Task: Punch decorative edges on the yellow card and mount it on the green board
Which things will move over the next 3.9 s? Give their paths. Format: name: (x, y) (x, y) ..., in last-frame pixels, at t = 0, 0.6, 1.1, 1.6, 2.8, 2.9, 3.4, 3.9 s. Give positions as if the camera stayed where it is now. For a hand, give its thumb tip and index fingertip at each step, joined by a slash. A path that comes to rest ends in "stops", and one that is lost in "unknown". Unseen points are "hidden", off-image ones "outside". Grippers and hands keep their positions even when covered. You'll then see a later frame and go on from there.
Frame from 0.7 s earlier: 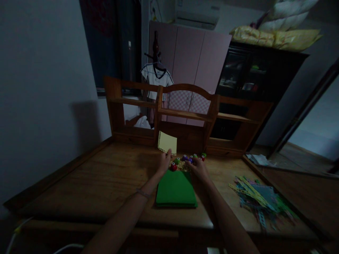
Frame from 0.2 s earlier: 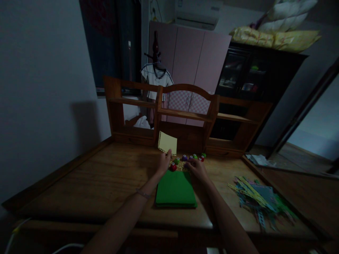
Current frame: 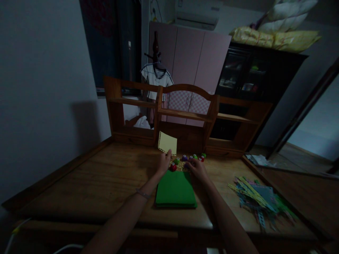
yellow card with punched edges: (167, 143) (167, 143) (165, 143) (164, 143) (173, 143) (174, 143) (171, 143) (148, 144)

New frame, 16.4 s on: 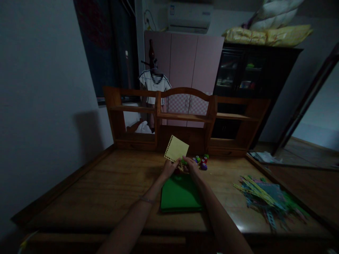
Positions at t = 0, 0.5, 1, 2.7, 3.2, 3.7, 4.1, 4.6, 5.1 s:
green craft punch: (184, 162) (184, 163) (183, 162) (185, 161) (194, 158) stops
right hand: (184, 157)/(184, 163) (184, 157)/(183, 162) (184, 158)/(184, 163) (186, 156)/(185, 163) (198, 152)/(192, 158) stops

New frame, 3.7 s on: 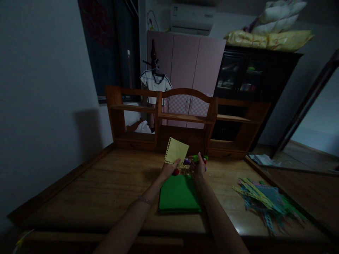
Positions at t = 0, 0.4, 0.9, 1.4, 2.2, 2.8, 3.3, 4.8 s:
left hand: (180, 159)/(177, 153) (180, 160)/(178, 152) (182, 160)/(179, 154) (182, 160)/(179, 154) (183, 161)/(179, 155) (182, 161)/(178, 154) (182, 161)/(179, 155) (181, 160)/(179, 160)

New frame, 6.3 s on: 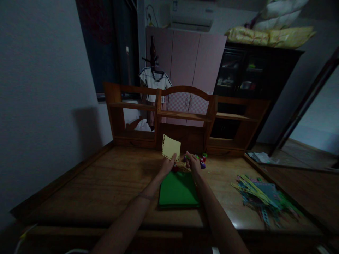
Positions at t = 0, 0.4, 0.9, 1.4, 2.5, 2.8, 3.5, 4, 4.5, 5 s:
yellow card with punched edges: (171, 147) (172, 147) (172, 146) (178, 152) (171, 145) (172, 145) (163, 142) (172, 142) (175, 145) (175, 145)
left hand: (176, 154)/(176, 151) (177, 155)/(177, 154) (175, 153)/(175, 152) (175, 156)/(176, 155) (171, 153)/(172, 155) (171, 153)/(171, 156) (170, 151)/(169, 151) (174, 151)/(175, 154) (176, 153)/(175, 160) (176, 154)/(175, 161)

